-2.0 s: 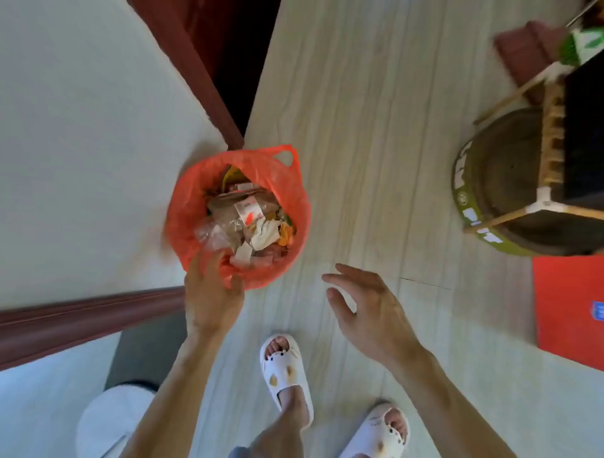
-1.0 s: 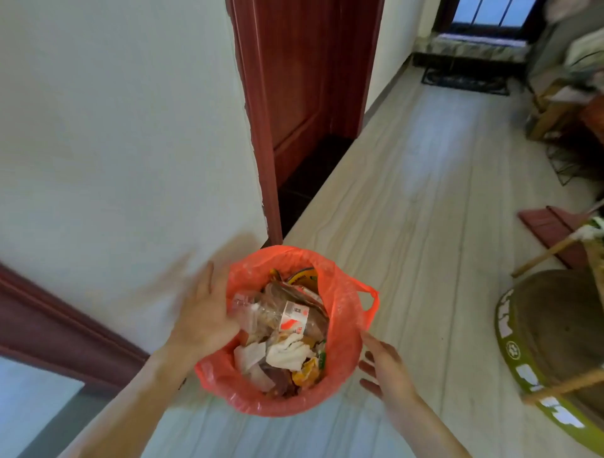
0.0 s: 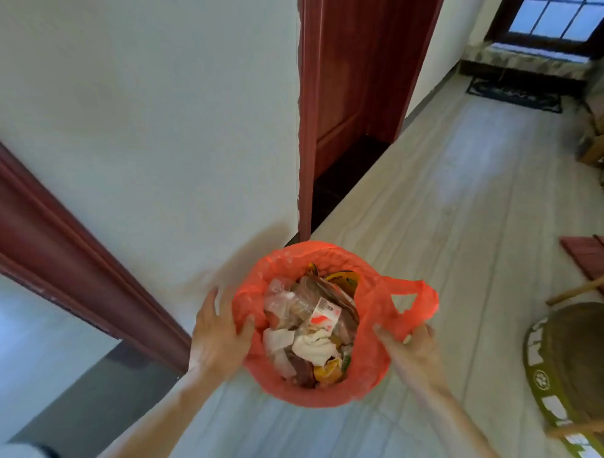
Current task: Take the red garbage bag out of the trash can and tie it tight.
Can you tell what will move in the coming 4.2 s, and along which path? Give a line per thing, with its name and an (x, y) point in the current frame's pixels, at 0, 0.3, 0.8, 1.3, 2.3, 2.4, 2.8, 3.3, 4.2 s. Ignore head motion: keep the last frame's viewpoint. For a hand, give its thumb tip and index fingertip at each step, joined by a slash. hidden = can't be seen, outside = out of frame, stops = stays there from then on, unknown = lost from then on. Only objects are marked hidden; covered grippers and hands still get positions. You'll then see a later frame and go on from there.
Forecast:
red garbage bag: (314, 323) (310, 323) (306, 323) (304, 318) (317, 321) (315, 324) (314, 316) (316, 322) (320, 338)
left hand: (251, 316)/(228, 286) (254, 314)/(241, 317) (211, 313)/(211, 317) (239, 280)/(242, 280) (282, 229)/(291, 233) (281, 219)/(291, 212) (267, 267)/(221, 218) (310, 225)/(302, 233) (317, 239)/(312, 252)
right hand: (374, 328)/(390, 323) (379, 328)/(384, 323) (380, 335)/(383, 328) (375, 336)/(385, 319) (401, 277)/(410, 285) (391, 271)/(400, 276) (396, 289)/(419, 267) (349, 254)/(382, 222) (348, 297)/(342, 303)

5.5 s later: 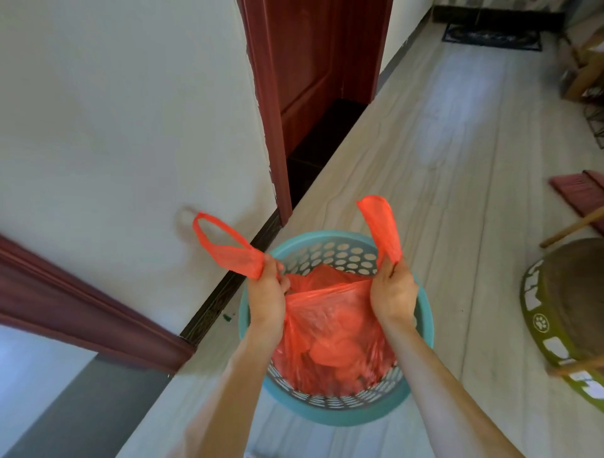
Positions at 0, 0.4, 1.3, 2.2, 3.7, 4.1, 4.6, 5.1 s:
red garbage bag: (330, 330) (335, 335) (347, 349) (349, 346) (349, 344) (351, 337) (361, 345) (365, 346)
left hand: (270, 257)/(282, 270) (293, 247)/(309, 267) (350, 276)/(350, 276) (351, 282)/(352, 295) (338, 258)/(345, 267) (332, 234)/(331, 250) (349, 257)/(350, 242) (335, 238)/(345, 217)
right hand: (393, 253)/(385, 263) (394, 253)/(377, 267) (371, 264)/(358, 262) (361, 288)/(363, 286) (376, 272)/(379, 266) (380, 269)/(378, 275) (402, 280)/(400, 281) (426, 271)/(421, 286)

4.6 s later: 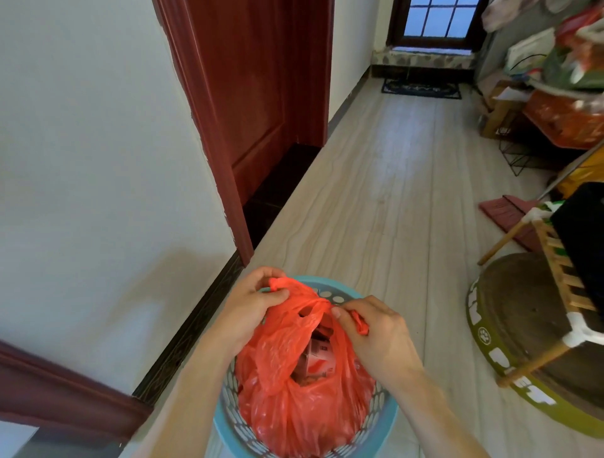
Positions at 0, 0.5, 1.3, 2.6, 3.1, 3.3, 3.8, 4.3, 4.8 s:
red garbage bag: (304, 378) (304, 379) (304, 386) (306, 383) (293, 366) (294, 366) (290, 371) (282, 368) (287, 371)
left hand: (290, 293)/(289, 280) (274, 277)/(280, 258) (256, 290)/(262, 291) (276, 287)/(276, 303) (258, 279)/(262, 290) (301, 292)/(299, 282) (299, 281)/(306, 285) (282, 273)/(279, 280) (275, 304)/(281, 305)
right hand: (336, 310)/(336, 312) (352, 300)/(354, 314) (406, 303)/(404, 338) (344, 298)/(352, 346) (346, 295)/(352, 339) (351, 281)/(331, 303) (307, 306)/(300, 293) (287, 314)/(278, 317) (303, 301)/(297, 316)

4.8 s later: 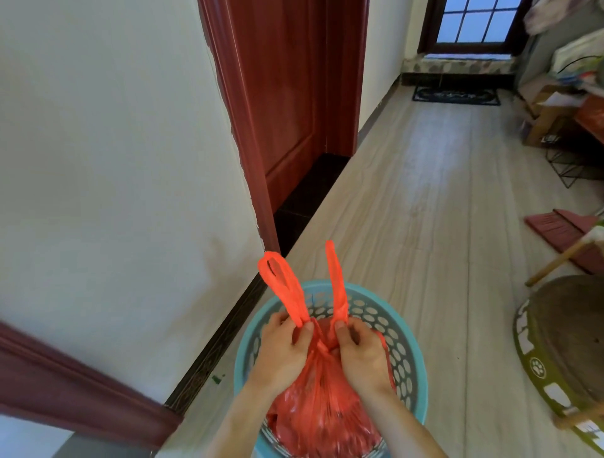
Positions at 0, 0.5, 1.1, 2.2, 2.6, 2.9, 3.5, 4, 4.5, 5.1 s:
red garbage bag: (323, 397) (328, 404) (339, 411) (334, 413) (343, 401) (346, 405) (356, 407) (335, 410) (353, 402) (359, 342)
teal plastic trash can: (330, 374) (330, 374) (330, 374) (330, 374) (330, 374) (330, 374) (330, 374) (356, 394) (350, 397) (251, 337)
left hand: (310, 323)/(316, 324) (328, 322)/(327, 329) (349, 348)/(347, 338) (339, 339)/(346, 341) (316, 346)/(314, 344) (337, 336)/(341, 319) (347, 362)/(351, 349) (275, 356)/(261, 313) (275, 367)/(266, 316) (190, 355)/(166, 318)
right hand: (339, 321)/(334, 336) (341, 327)/(334, 343) (349, 317)/(342, 334) (341, 335)/(346, 340) (382, 343)/(391, 356) (374, 344)/(375, 345) (379, 337)/(382, 359) (345, 335)/(342, 349) (429, 261)/(402, 279) (500, 134)/(478, 150)

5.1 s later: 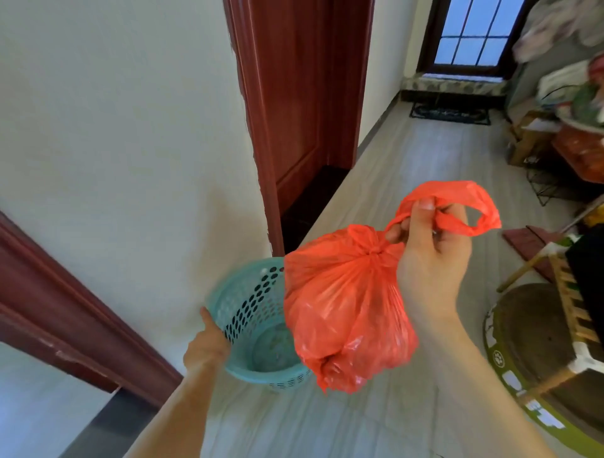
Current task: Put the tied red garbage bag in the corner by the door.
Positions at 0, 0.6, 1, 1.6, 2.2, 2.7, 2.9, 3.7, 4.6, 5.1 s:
red garbage bag: (347, 307) (374, 385) (366, 388) (367, 371) (398, 332) hidden hidden hidden hidden hidden
left hand: (218, 334)/(199, 304) (323, 360)/(328, 334) (312, 353)/(323, 325) (308, 361)/(321, 336) (312, 329)/(318, 324) unknown
right hand: (428, 195)/(408, 210) (395, 337)/(386, 353) (384, 351)/(380, 368) (402, 377)/(408, 390) (451, 373)/(441, 377) unknown

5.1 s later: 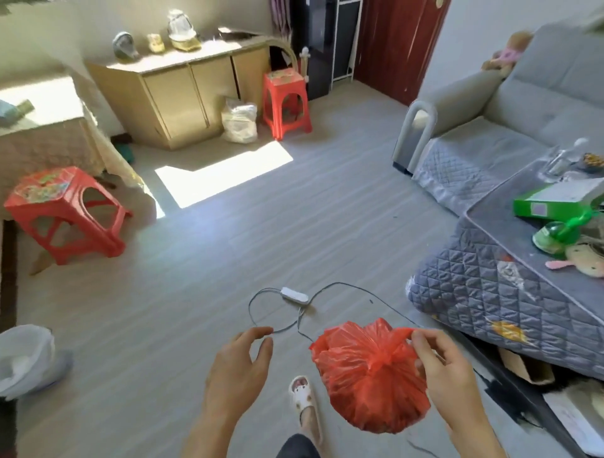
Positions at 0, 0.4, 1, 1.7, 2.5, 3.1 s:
red garbage bag: (371, 376) (366, 177) (371, 72) (378, 30) (417, 14) (447, 38)
left hand: (269, 337)/(274, 329) (316, 141)/(320, 140) (329, 64)/(331, 65) (356, 22)/(359, 21) (408, 8)/(410, 11) (441, 25)/(442, 28)
right hand: (413, 333)/(404, 340) (400, 154)/(395, 153) (390, 58)/(387, 60) (394, 24)/(391, 22) (426, 14)/(427, 10) (449, 40)/(447, 38)

